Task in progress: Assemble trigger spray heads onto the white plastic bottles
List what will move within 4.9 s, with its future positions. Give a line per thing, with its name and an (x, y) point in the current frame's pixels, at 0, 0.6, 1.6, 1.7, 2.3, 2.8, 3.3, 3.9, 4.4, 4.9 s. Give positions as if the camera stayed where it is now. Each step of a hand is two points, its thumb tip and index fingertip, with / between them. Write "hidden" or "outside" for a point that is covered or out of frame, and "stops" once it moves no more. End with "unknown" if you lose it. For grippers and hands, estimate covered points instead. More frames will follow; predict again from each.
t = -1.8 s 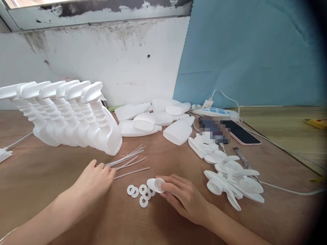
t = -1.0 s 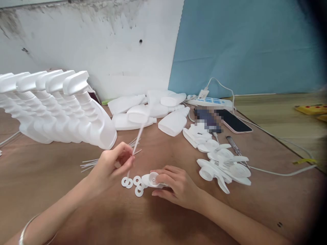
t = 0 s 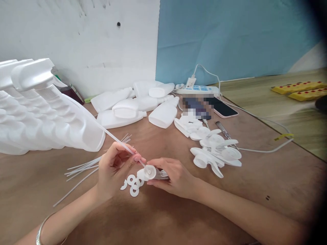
white trigger spray head: (150, 173) (149, 174) (154, 175) (154, 175) (153, 175) (153, 175) (152, 174) (150, 164) (148, 173) (146, 179)
thin white dip tube: (110, 135) (103, 139) (106, 140) (101, 145) (76, 171) (105, 222) (103, 143) (154, 121) (167, 104) (197, 121)
left hand: (139, 156)/(133, 157) (136, 160)/(133, 159) (149, 171)/(151, 171) (150, 172)/(151, 172) (151, 171)/(149, 176) (152, 173)/(147, 177) (150, 169)/(146, 174) (154, 179)/(151, 163) (142, 189)/(146, 168) (138, 200)/(148, 171)
right hand: (149, 184)/(149, 168) (149, 184)/(149, 169) (149, 184)/(148, 169) (149, 184)/(148, 169) (149, 185)/(148, 168) (149, 184)/(148, 168) (148, 184)/(147, 166) (153, 170)/(153, 157) (145, 143)/(144, 143) (93, 156)/(105, 148)

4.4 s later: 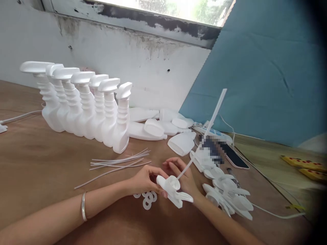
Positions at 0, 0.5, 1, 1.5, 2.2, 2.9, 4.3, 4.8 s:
white trigger spray head: (172, 189) (171, 193) (172, 196) (171, 194) (171, 193) (165, 171) (123, 153) (118, 149)
thin white dip tube: (203, 139) (231, 160) (227, 160) (224, 158) (225, 157) (205, 136) (162, 147) (163, 137)
white plastic bottle: (154, 128) (154, 128) (154, 128) (154, 128) (154, 128) (177, 123) (235, 146) (266, 147)
left hand: (168, 200)/(169, 184) (165, 209)/(171, 187) (165, 208)/(171, 189) (165, 207)/(171, 188) (166, 206)/(171, 189) (165, 171)/(165, 168) (128, 150)/(127, 148) (123, 145)/(122, 145)
right hand: (170, 162)/(167, 162) (122, 156)/(132, 153) (115, 155)/(130, 135) (116, 151)/(132, 127) (128, 147)/(135, 133) (181, 128)/(192, 120) (271, 154)/(262, 151) (301, 157)/(293, 152)

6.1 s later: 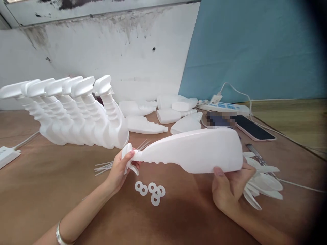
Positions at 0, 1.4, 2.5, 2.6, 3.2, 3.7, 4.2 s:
white trigger spray head: (129, 155) (123, 156) stops
white plastic bottle: (197, 150) (182, 155) (182, 165) (183, 166) (179, 163) stops
left hand: (135, 151)/(137, 153) (128, 150)/(131, 152) (130, 155)/(131, 154) (131, 156)/(131, 154) (135, 160)/(131, 154) (131, 153)/(130, 155) (133, 154)/(132, 156)
right hand: (213, 167)/(229, 159) (201, 169)/(210, 149) (202, 178)/(220, 162) (203, 176)/(219, 161) (206, 163)/(209, 159) (203, 161)/(206, 160) (203, 161)/(205, 159)

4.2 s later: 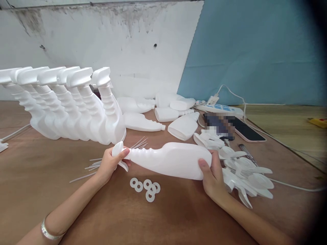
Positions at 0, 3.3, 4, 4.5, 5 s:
white trigger spray head: (119, 151) (134, 91) (147, 97) (142, 97) outside
white plastic bottle: (174, 160) (139, 142) (141, 146) (140, 144) (26, 146)
left hand: (130, 149)/(129, 152) (150, 104)/(156, 93) (154, 124)/(158, 126) (152, 119)/(156, 114) outside
right hand: (199, 158)/(201, 157) (176, 106)/(174, 72) (166, 87)/(153, 95) (163, 90)/(154, 85) (183, 88)/(174, 89)

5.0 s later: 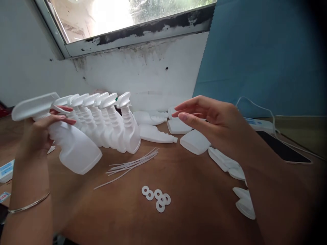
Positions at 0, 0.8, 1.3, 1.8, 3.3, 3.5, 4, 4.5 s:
white trigger spray head: (37, 108) (33, 116) (37, 113) (37, 114) hidden hidden hidden hidden
white plastic bottle: (77, 148) (63, 146) (65, 142) (64, 141) (79, 145) stops
white trigger spray head: hidden hidden hidden hidden (200, 157) (168, 170) (166, 167) (166, 170)
white ring gasket: hidden hidden hidden hidden hidden hidden (156, 187) (161, 173)
left hand: (65, 117)/(63, 119) (73, 150)/(57, 148) (73, 144)/(56, 142) (71, 157)/(49, 153) (159, 206)/(168, 195) (159, 201)/(162, 196) (156, 192)/(161, 188) (164, 175)/(160, 174)
right hand: (180, 114)/(176, 113) (178, 124)/(173, 119) (177, 130)/(172, 127) (177, 131)/(173, 127) (199, 162)/(201, 154) (171, 172)/(169, 165) (166, 172)/(165, 161) (165, 175)/(164, 163)

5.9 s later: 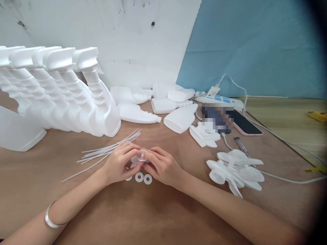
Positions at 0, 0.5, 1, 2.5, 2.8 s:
thin white dip tube: hidden hidden hidden (92, 166) (101, 163)
left hand: (140, 161)/(143, 157) (140, 161)/(145, 157) (141, 163)/(142, 159) (124, 145)/(123, 147) (131, 149)/(133, 147)

